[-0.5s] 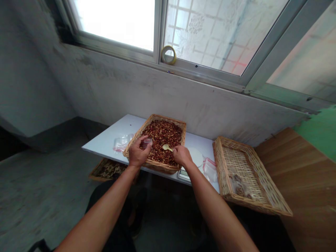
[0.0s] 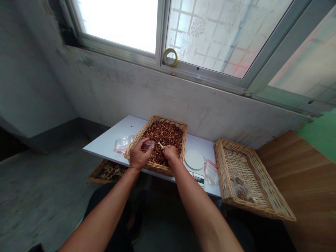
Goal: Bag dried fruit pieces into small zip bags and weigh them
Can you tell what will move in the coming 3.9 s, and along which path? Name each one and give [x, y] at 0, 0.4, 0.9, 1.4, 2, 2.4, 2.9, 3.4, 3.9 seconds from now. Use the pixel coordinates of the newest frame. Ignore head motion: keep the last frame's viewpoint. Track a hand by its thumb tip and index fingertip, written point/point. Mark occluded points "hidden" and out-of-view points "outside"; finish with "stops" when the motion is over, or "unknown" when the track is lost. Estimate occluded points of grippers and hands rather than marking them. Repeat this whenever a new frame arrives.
pale yellow plastic spoon: [165, 148] [161, 145] [166, 143] [157, 145] [172, 154] [166, 152] [163, 153] [166, 139] [168, 146]

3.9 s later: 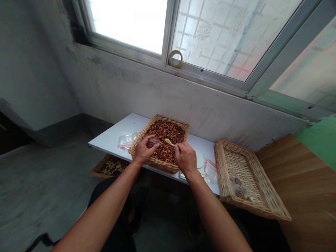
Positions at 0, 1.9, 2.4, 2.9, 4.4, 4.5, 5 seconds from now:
small clear zip bag: [153, 143] [201, 153] [200, 162] [200, 162] hidden hidden hidden
pale yellow plastic spoon: [171, 143] [171, 159] stops
left hand: [159, 145]/[156, 136] [160, 149]/[161, 143] [162, 149]/[161, 144] [162, 149]/[161, 145] [161, 150]/[161, 148] stops
right hand: [176, 147]/[174, 149] [205, 150]/[204, 151] [210, 166]/[209, 166] unknown

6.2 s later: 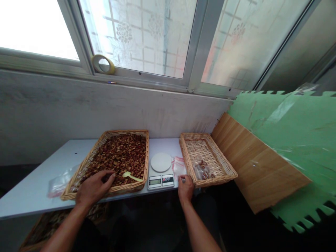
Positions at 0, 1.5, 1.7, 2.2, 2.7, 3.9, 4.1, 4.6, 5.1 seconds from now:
small clear zip bag: hidden hidden hidden [181, 173] [179, 172] [141, 196] [147, 199] [137, 215] [142, 215]
left hand: [114, 174]/[113, 172] [114, 175]/[113, 173] [114, 175]/[113, 173] [114, 175]/[113, 173] [114, 173]/[113, 171] [143, 201]/[137, 208] [143, 203]/[145, 203] [141, 208]/[135, 217] [144, 219]/[141, 226]
right hand: [182, 176]/[180, 177] [184, 173]/[184, 173] [181, 174]/[182, 175] [181, 173]/[179, 177] [180, 174]/[178, 169] [153, 198]/[150, 195] [151, 199]/[147, 201] [158, 200]/[156, 199] [146, 213]/[145, 215]

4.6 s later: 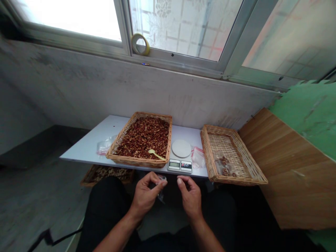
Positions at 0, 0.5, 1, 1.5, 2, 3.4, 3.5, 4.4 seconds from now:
small clear zip bag: [161, 186] [165, 188] [168, 184] [167, 185] [164, 190] [154, 192] [155, 188] [153, 190]
left hand: [165, 182]/[159, 188] [167, 192]/[164, 196] [169, 191]/[167, 192] [162, 190]/[161, 193] [161, 194]/[165, 188] [160, 201]/[159, 177] [156, 197]/[155, 177] [155, 199]/[160, 181]
right hand: [179, 179]/[177, 178] [169, 187]/[168, 188] [169, 190]/[166, 189] [175, 189]/[172, 189] [168, 189]/[167, 191] [162, 194]/[159, 196] [164, 190]/[161, 192] [155, 199]/[150, 199]

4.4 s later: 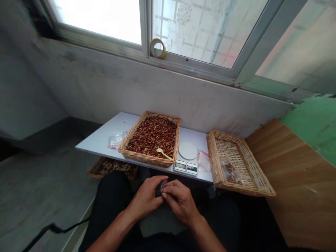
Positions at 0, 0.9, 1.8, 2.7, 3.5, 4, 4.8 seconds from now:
pale yellow plastic spoon: [164, 154] [164, 154] [159, 147] [156, 146] [150, 141] [153, 139] [159, 135]
small clear zip bag: [162, 187] [145, 163] [140, 136] [139, 137] [135, 137] [139, 138] [140, 138]
left hand: [164, 196]/[169, 179] [149, 166]/[147, 155] [144, 137]/[141, 132] [141, 137]/[139, 130] [140, 136]/[136, 131] [143, 138]/[140, 132] [144, 139]/[141, 132]
right hand: [166, 195]/[161, 195] [168, 159]/[167, 155] [163, 145]/[163, 149] [159, 145]/[156, 149] [154, 142]/[150, 145] unknown

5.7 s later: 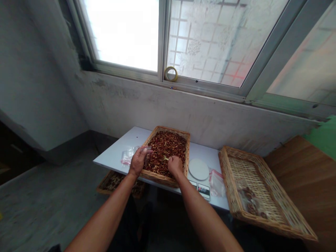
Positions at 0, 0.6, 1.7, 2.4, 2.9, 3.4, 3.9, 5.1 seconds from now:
pale yellow plastic spoon: [167, 159] [170, 151] hidden [173, 168] stops
small clear zip bag: [147, 151] [152, 154] [155, 156] [169, 149] [200, 158] [201, 166] [202, 173] [192, 157]
left hand: [146, 148]/[149, 147] [156, 155]/[154, 149] [157, 158]/[155, 151] [156, 156]/[155, 152] [157, 157]/[156, 155] [157, 158]/[156, 157] [157, 158]/[156, 157] [161, 159]/[160, 158]
right hand: [172, 158]/[169, 162] [175, 151]/[171, 156] [158, 157]/[161, 151] [175, 149]/[174, 150] [204, 154]/[203, 156] unknown

